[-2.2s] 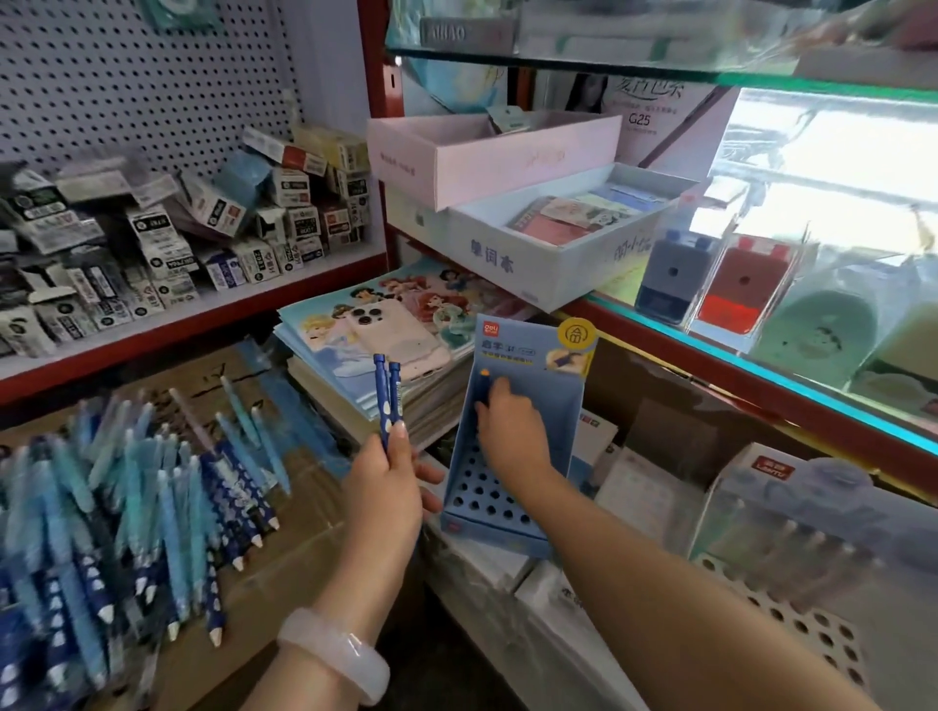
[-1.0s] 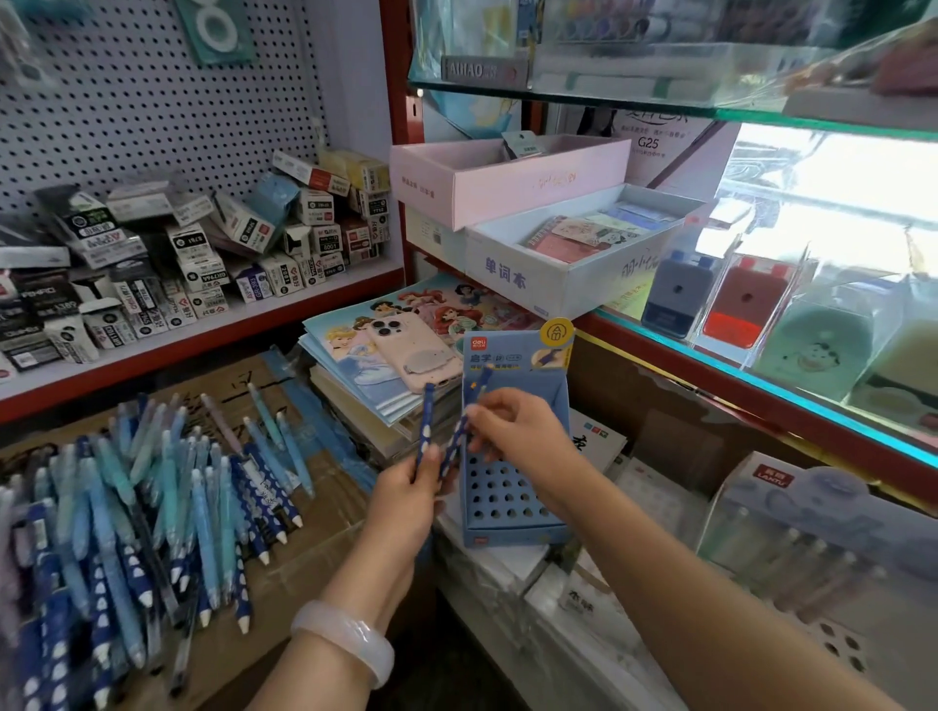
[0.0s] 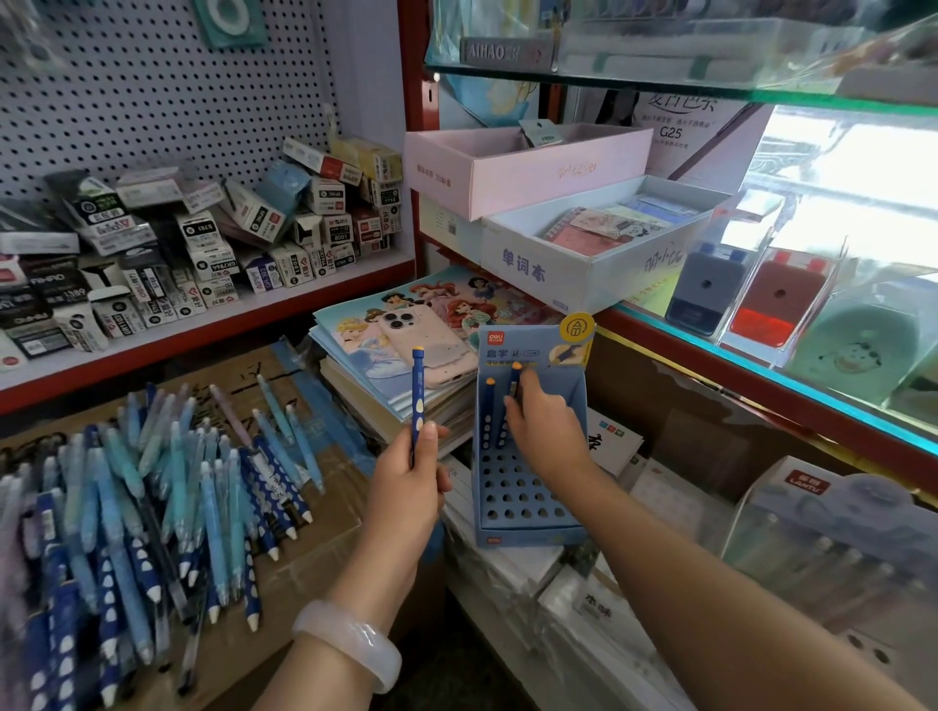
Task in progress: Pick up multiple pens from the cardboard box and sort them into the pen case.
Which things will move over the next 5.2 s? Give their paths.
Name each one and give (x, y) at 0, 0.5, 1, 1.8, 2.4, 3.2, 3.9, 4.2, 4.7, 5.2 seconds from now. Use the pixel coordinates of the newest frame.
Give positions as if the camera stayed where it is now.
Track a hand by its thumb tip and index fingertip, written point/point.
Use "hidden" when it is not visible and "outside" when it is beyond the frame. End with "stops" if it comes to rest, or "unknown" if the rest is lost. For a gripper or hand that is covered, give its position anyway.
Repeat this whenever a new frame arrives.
dark blue pen with white spots: (418, 402) (421, 398) (489, 413) (521, 410) stops
bunch of pink and black pens: hidden hidden hidden hidden hidden (26, 571) outside outside outside outside
left hand: (428, 419)/(454, 427) (419, 424)/(440, 438) (464, 441)/(477, 448) (414, 442)/(437, 453) (230, 504)/(249, 498) (34, 506)/outside outside outside outside (11, 409)/(5, 412)
right hand: (506, 390)/(516, 374) (514, 422)/(517, 433) (486, 410)/(480, 419) (516, 409)/(527, 410) (421, 444)/(429, 475) (205, 480)/(178, 507) (201, 496)/(172, 522) (214, 494)/(188, 517) (220, 495)/(194, 522) (113, 485)/(112, 473)

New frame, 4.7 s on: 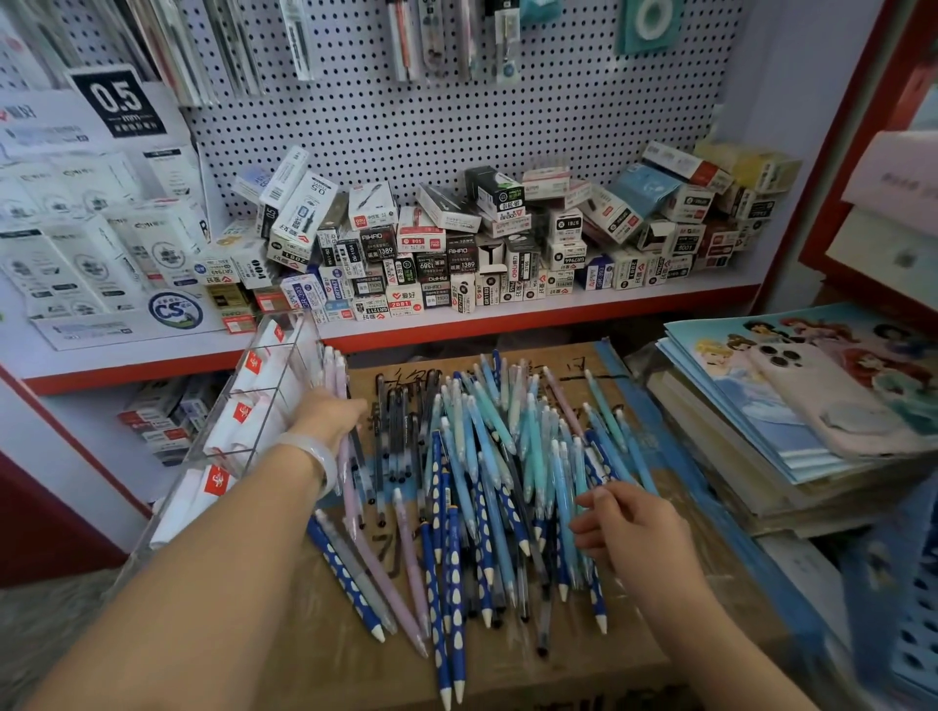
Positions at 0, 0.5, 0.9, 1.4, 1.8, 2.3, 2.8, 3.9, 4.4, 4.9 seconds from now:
bunch of pink and black pens: (342, 425) (469, 394) (703, 495) (907, 606) outside outside outside outside outside outside
left hand: (358, 413)/(347, 411) (493, 359)/(490, 360) (728, 403)/(702, 424) (905, 501)/(918, 541) outside outside outside outside outside outside
right hand: (597, 487)/(576, 503) (580, 456)/(568, 442) (724, 509)/(733, 505) outside outside outside outside outside outside outside

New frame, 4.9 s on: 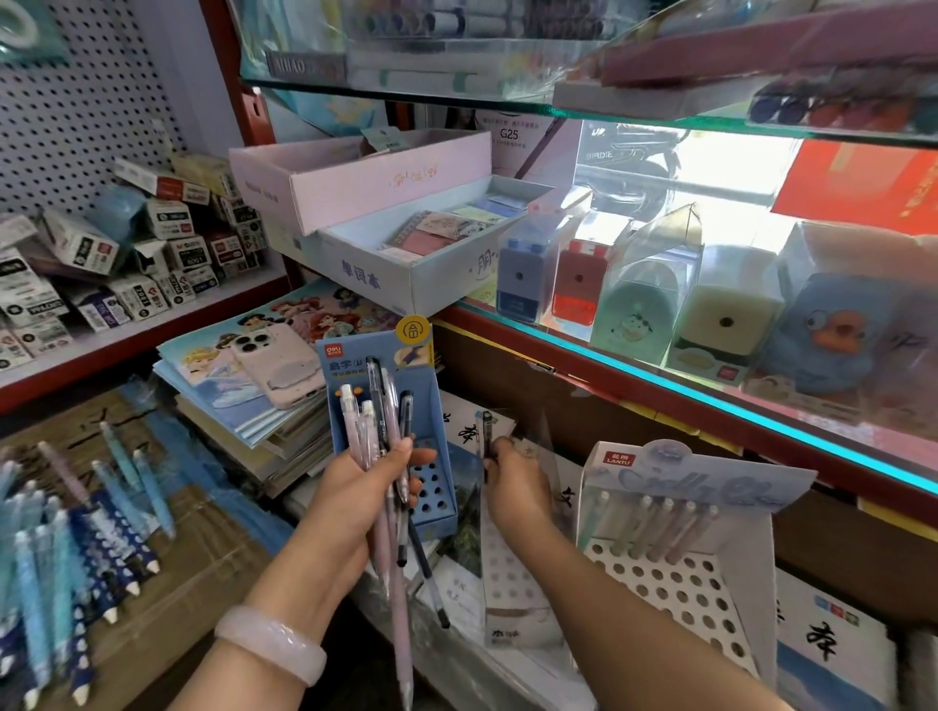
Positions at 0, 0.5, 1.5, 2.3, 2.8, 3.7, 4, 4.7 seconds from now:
bunch of pink and black pens: (385, 481) (393, 488) (378, 487) (373, 490) (368, 494) (320, 616) (345, 664) outside
black gel pen with clear barrel: hidden (418, 456) (517, 425) (500, 442) (509, 440) (505, 448) stops
left hand: (410, 438)/(415, 434) (422, 442)/(432, 442) (401, 445)/(403, 449) (394, 443)/(397, 449) (389, 449)/(390, 452) (351, 599)/(356, 585) (353, 683)/(349, 657) outside
right hand: (499, 459)/(491, 455) (467, 419)/(462, 429) (521, 431)/(522, 414) (510, 452)/(509, 431) (515, 458)/(515, 446) outside outside outside

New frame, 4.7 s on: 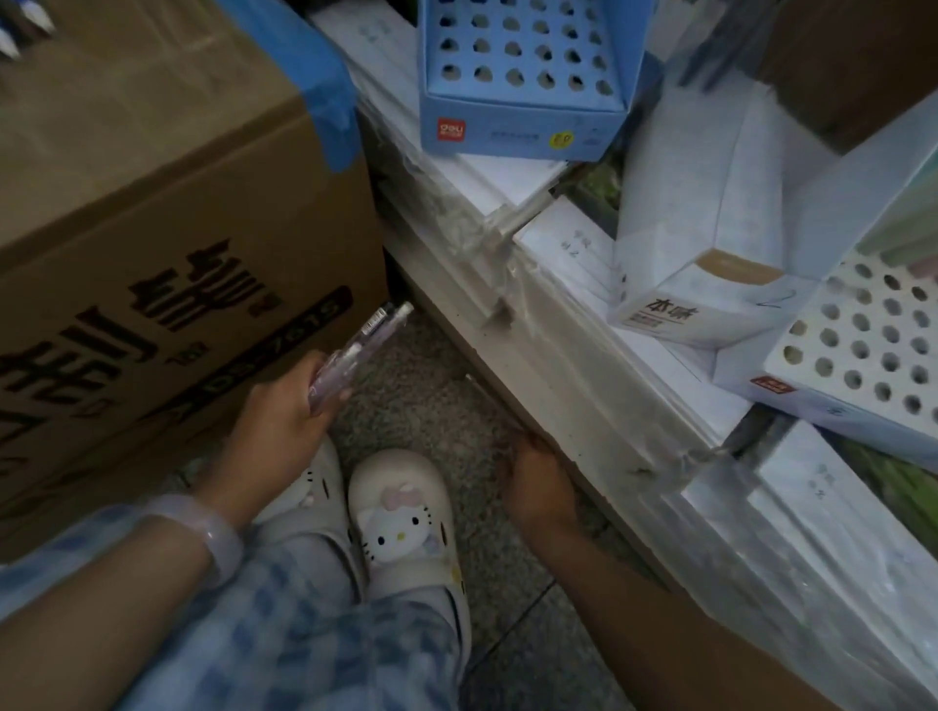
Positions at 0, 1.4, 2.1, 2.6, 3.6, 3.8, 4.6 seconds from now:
bunch of pink and black pens: (337, 372) hidden outside outside (919, 127) (887, 101) (919, 117)
pale pink retractable pen: (498, 406) hidden outside outside hidden hidden outside

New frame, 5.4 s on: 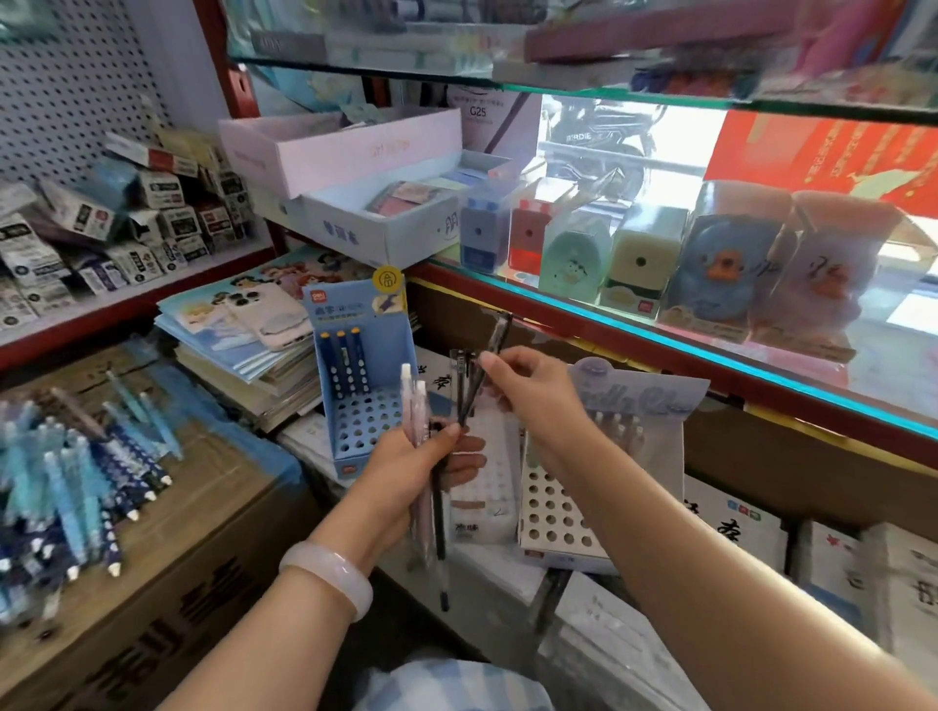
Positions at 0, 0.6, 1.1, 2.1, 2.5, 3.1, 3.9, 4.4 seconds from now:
bunch of pink and black pens: (425, 462) (360, 409) (367, 413) (447, 424) (447, 429) (454, 430) (431, 436) (427, 441)
black gel pen with clear barrel: (457, 383) (457, 383) (457, 383) (471, 391) (477, 394) (454, 386) stops
black gel pen with clear barrel: (471, 384) (471, 384) (471, 384) (483, 391) (489, 394) (466, 387) stops
pale pink retractable pen: (615, 448) (615, 448) (615, 448) (615, 448) (615, 448) (662, 464) (685, 472) (685, 472)
pale pink retractable pen: (630, 456) (635, 455) (635, 455) (635, 455) (635, 455) (680, 472) (704, 478) (704, 478)
black gel pen with clear barrel: (482, 369) (493, 377) (485, 381) (479, 397) (503, 396) (477, 388) stops
black gel pen with clear barrel: (440, 520) (383, 460) (383, 462) hidden hidden hidden hidden hidden
white and lavender perforated pen display box: (608, 469) (608, 469) (608, 469) (608, 469) (608, 469) (654, 483) (681, 493) (681, 493)
left hand: (458, 424)/(469, 426) (390, 370)/(381, 393) (397, 377)/(391, 389) (467, 432)/(449, 447) (447, 436)/(442, 446) (450, 440)/(445, 449) (472, 425)/(477, 408) (465, 440)/(461, 417)
right hand: (483, 353)/(475, 362) (491, 381)/(489, 369) (482, 384)/(482, 375) (482, 395)/(485, 399) (509, 394)/(499, 375) (519, 384)/(526, 360) (444, 400)/(438, 410) (440, 422)/(439, 431)

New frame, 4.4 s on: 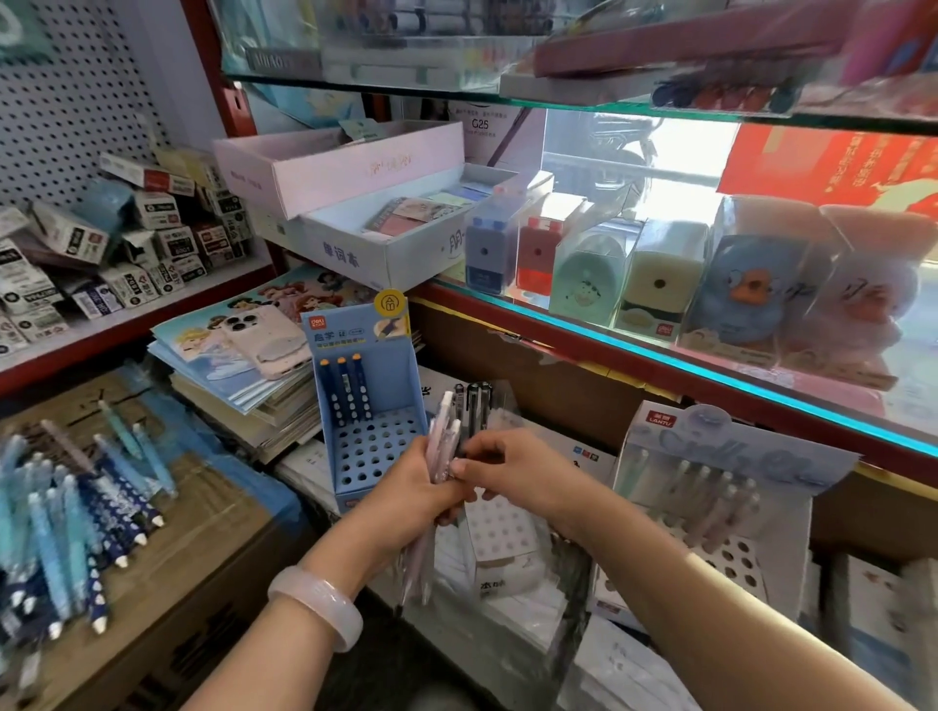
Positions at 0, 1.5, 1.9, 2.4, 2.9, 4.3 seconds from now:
bunch of pink and black pens: (434, 479) (398, 463) (409, 461) (478, 449) (648, 475) (654, 520)
black gel pen with clear barrel: hidden (502, 403) (501, 420) (510, 425) (521, 431) (521, 431)
pale pink retractable pen: hidden hidden hidden (493, 426) (807, 450) (754, 525)
left hand: (474, 476)/(470, 451) (429, 427)/(409, 422) (447, 422)/(433, 438) (509, 411)/(521, 423) (687, 450)/(702, 471) (683, 515)/(697, 514)
right hand: (447, 459)/(446, 468) (499, 380)/(507, 381) (498, 399)/(509, 396) (503, 390)/(489, 400) (823, 422)/(841, 433) (749, 524)/(740, 529)

